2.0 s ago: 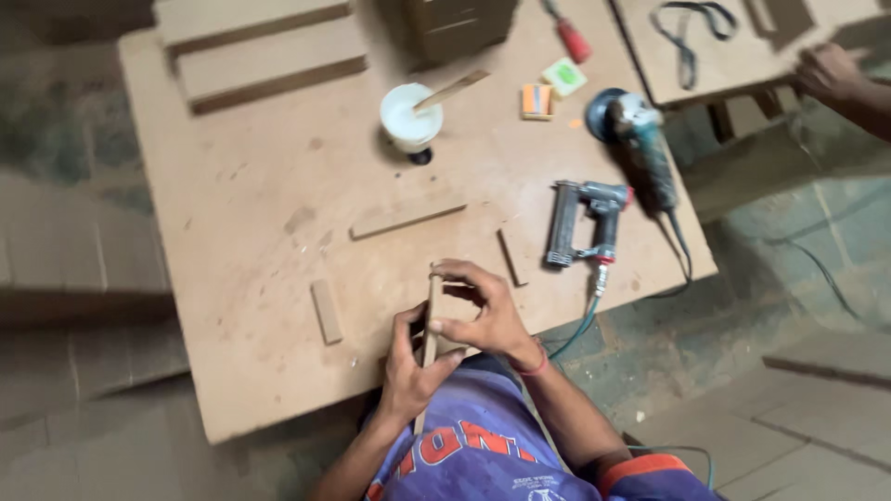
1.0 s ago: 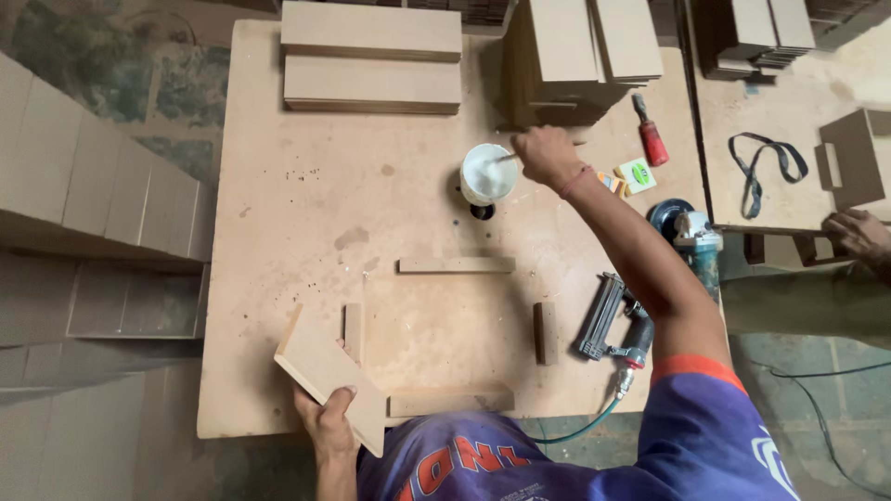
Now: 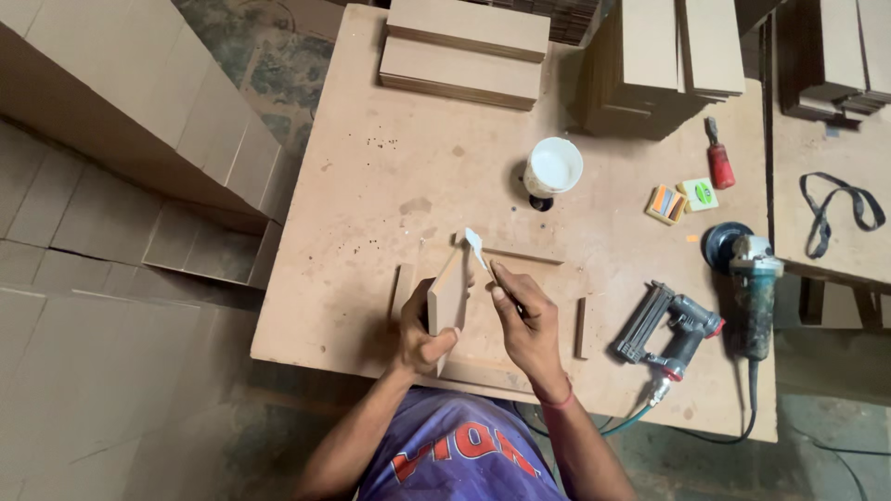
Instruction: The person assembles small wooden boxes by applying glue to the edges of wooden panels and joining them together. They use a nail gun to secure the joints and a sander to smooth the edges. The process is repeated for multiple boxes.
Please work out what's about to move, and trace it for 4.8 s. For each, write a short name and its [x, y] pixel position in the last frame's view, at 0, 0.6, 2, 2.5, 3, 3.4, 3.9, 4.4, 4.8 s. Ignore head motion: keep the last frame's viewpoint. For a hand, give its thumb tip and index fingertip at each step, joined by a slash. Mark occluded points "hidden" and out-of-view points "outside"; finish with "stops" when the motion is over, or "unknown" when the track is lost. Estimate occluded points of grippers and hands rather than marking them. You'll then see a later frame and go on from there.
wooden glue spreader stick: [487, 267] [489, 254] [517, 277] [542, 314] [484, 314] [476, 331] [450, 391] [502, 297] [518, 260]
short MDF panel: [450, 299] [444, 304] [417, 300] [371, 271] [390, 294] [387, 290] [379, 284] [452, 294] [457, 332]
short MDF panel: [444, 296] [440, 301] [414, 300] [368, 274] [387, 297] [385, 293] [377, 286] [446, 296] [415, 317]
left hand: [447, 331]/[456, 281] [439, 343]/[446, 284] [402, 325]/[429, 268] [396, 305]/[397, 243] [362, 293]/[380, 251] [358, 293]/[376, 244] [353, 289]/[369, 239] [466, 310]/[416, 276] [441, 351]/[454, 332]
right hand: [492, 290]/[490, 263] [507, 279]/[505, 250] [560, 294]/[532, 272] [553, 335]/[551, 314] [496, 332]/[490, 307] [504, 353]/[487, 328] [484, 415]/[464, 390] [461, 308]/[508, 277] [491, 284]/[510, 256]

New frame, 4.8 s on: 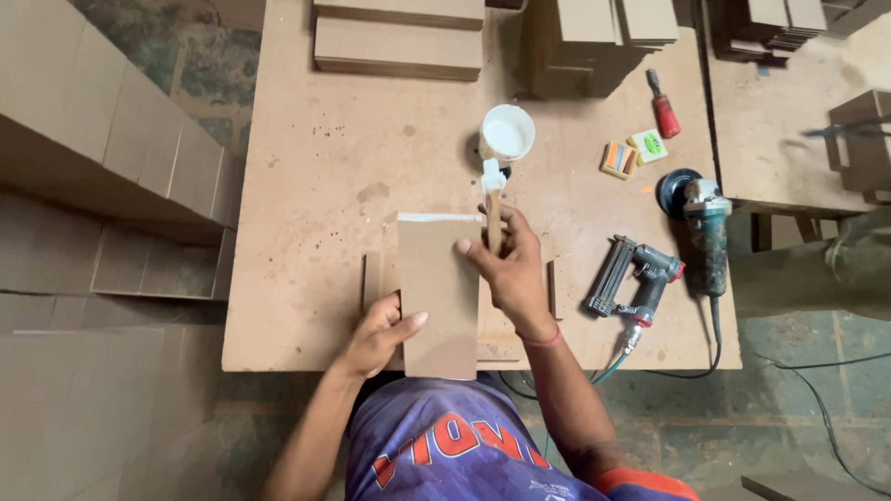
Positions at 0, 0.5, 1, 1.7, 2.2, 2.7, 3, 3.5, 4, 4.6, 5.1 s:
wooden glue spreader stick: [493, 212] [460, 266] [449, 285] [426, 312] [533, 113] [565, 161] stops
short MDF panel: [439, 295] [368, 240] [358, 236] [331, 233] [276, 258] [447, 267] [569, 307] [582, 320] [582, 316] [564, 322] [564, 322]
short MDF panel: [394, 285] [370, 247] [360, 243] [333, 241] [278, 267] [394, 257] [351, 297] [326, 323] [363, 342] [391, 329] [388, 328]
long MDF panel: [398, 42] [398, 42] [398, 42] [398, 42] [398, 42] [398, 42] [398, 42] hidden hidden hidden [412, 62]
left hand: [425, 316]/[436, 296] [364, 248]/[368, 238] [354, 247]/[358, 234] [331, 247]/[329, 232] [294, 287]/[293, 265] [410, 296]/[412, 295] [367, 306]/[381, 291] [287, 351]/[330, 282] [372, 354]/[380, 328] [396, 328]/[382, 293] [392, 330]/[380, 294]
right hand: [468, 241]/[484, 209] [466, 283]/[465, 256] [470, 299]/[454, 278] [464, 312]/[441, 293] [512, 115]/[512, 113] [458, 281]/[453, 269] [573, 313]/[579, 319] [584, 317]/[596, 322] [585, 320]/[598, 323] [514, 225]/[538, 193] [424, 122]/[436, 83]

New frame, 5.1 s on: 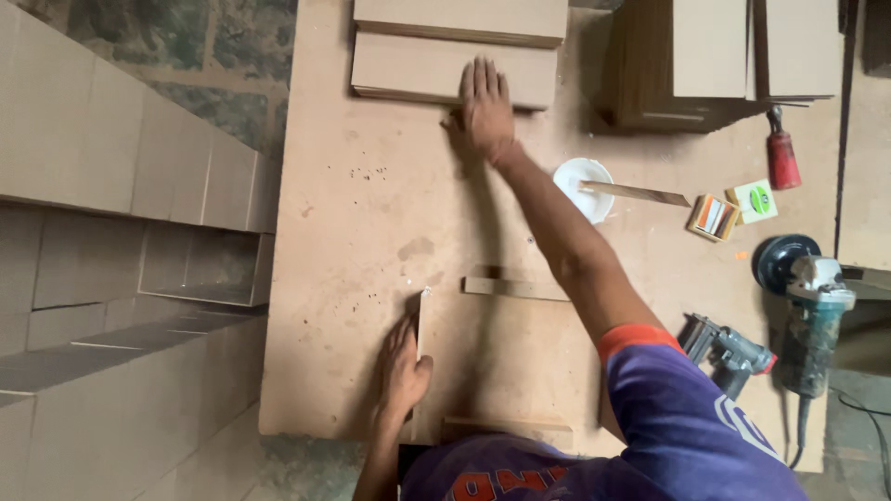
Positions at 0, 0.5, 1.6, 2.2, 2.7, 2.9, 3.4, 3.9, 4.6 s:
short MDF panel: [608, 404] [608, 404] [608, 404] [608, 404] [648, 367] [645, 366] [642, 364] [636, 368] [777, 440]
short MDF panel: [420, 355] [414, 341] [410, 335] [405, 330] [405, 329] [406, 332] [407, 335] [417, 326] [422, 337]
long MDF panel: [452, 68] [421, 194] [529, 293] [526, 289] stops
left hand: [425, 356]/[410, 316] [433, 341]/[415, 307] [427, 324]/[418, 274] [427, 321]/[421, 272] [424, 320]/[420, 271] [423, 322]/[423, 273] [425, 321]/[427, 275] [429, 316]/[431, 269] [372, 276]/[356, 259]
right hand: [456, 116]/[471, 69] [465, 210]/[455, 198] [566, 300]/[549, 284] [573, 301]/[570, 273] [629, 331]/[640, 282] [629, 333]/[634, 283] [628, 324]/[632, 282] [634, 325]/[637, 284] [466, 132]/[476, 80]

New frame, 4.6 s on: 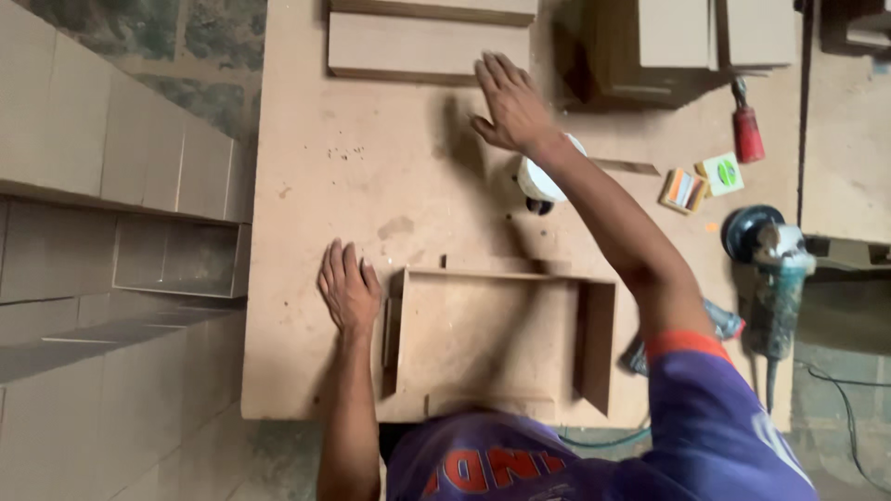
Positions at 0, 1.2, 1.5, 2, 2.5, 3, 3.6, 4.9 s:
short MDF panel: [401, 331] [401, 331] [401, 331] [461, 317] [462, 329] [476, 339] [482, 342] [480, 429]
long MDF panel: [425, 46] [682, 410] [640, 500] [621, 464] [621, 455] [617, 446] [623, 451] [642, 450]
left hand: [367, 264]/[350, 245] [392, 273]/[372, 251] [439, 327]/[430, 293] [504, 482]/[526, 419] [502, 478]/[508, 430] [505, 465]/[510, 441] [502, 448]/[507, 437] [576, 469]/[603, 432]
right hand: [469, 114]/[482, 58] [636, 418]/[658, 398] [620, 496]/[644, 481] [606, 455]/[630, 443] [603, 448]/[630, 439] [593, 440]/[638, 444] [540, 449]/[557, 434] [701, 451]/[705, 443]

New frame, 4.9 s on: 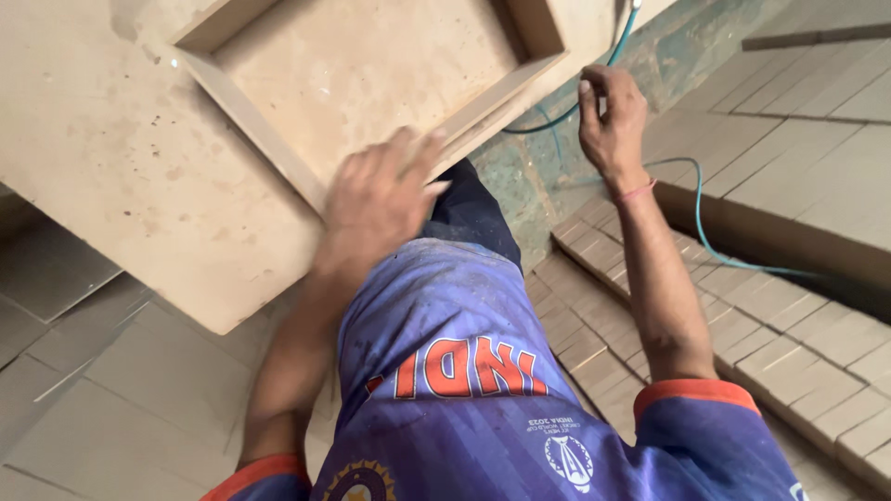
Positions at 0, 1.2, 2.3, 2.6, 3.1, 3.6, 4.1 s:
short MDF panel: [533, 25] [491, 66] [469, 66] [463, 67] [457, 64] [444, 67] [438, 67]
long MDF panel: [466, 122] [357, 197] [354, 197] stops
pneumatic nail gun: outside outside [612, 64] [599, 94] [591, 94] [599, 94] [606, 98]
left hand: [436, 195]/[437, 135] [490, 129]/[484, 86] [485, 124]/[479, 88] [480, 124]/[476, 83] [480, 122]/[476, 83] [470, 123]/[468, 86] [469, 123]/[468, 86]
right hand: [583, 84]/[585, 72] [495, 117]/[487, 113] [567, 70]/[558, 73] [559, 110]/[546, 103] [558, 112]/[543, 101] [566, 114]/[549, 102] [569, 120]/[554, 108]

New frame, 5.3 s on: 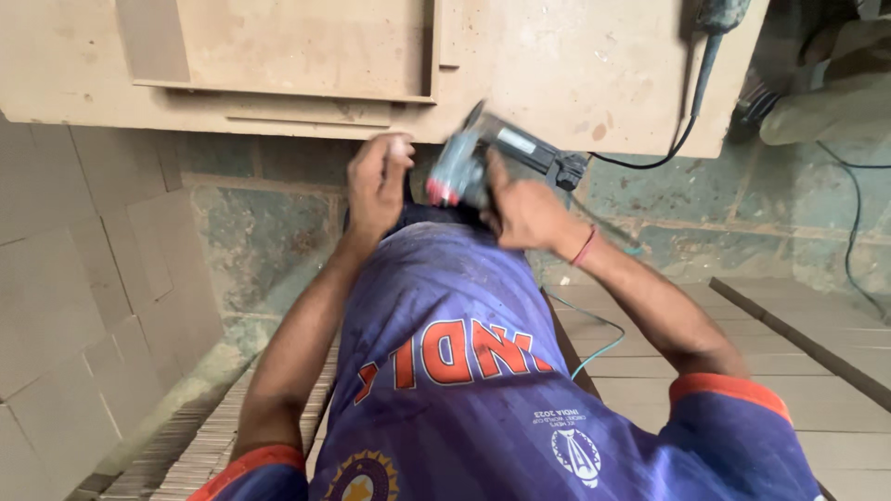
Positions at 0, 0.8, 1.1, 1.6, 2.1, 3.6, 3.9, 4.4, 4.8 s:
short MDF panel: [432, 45] [432, 45] [432, 45] [432, 45] [432, 45] [432, 45] [432, 45] [390, 49] [392, 56]
long MDF panel: [284, 92] [284, 92] [284, 92] [284, 92] [284, 92] [252, 120] [246, 113] stops
pneumatic nail gun: [494, 160] [475, 165] [477, 163] [480, 161] [480, 157] outside outside outside outside
left hand: [403, 147]/[407, 137] [440, 156]/[428, 147] [442, 153]/[428, 142] [441, 154]/[425, 138] [421, 147]/[417, 134] [387, 139]/[396, 99] outside outside outside
right hand: [491, 218]/[497, 140] [480, 227]/[469, 163] [481, 231]/[469, 163] [485, 239]/[469, 160] [489, 226]/[479, 151] outside outside outside [474, 4]/outside

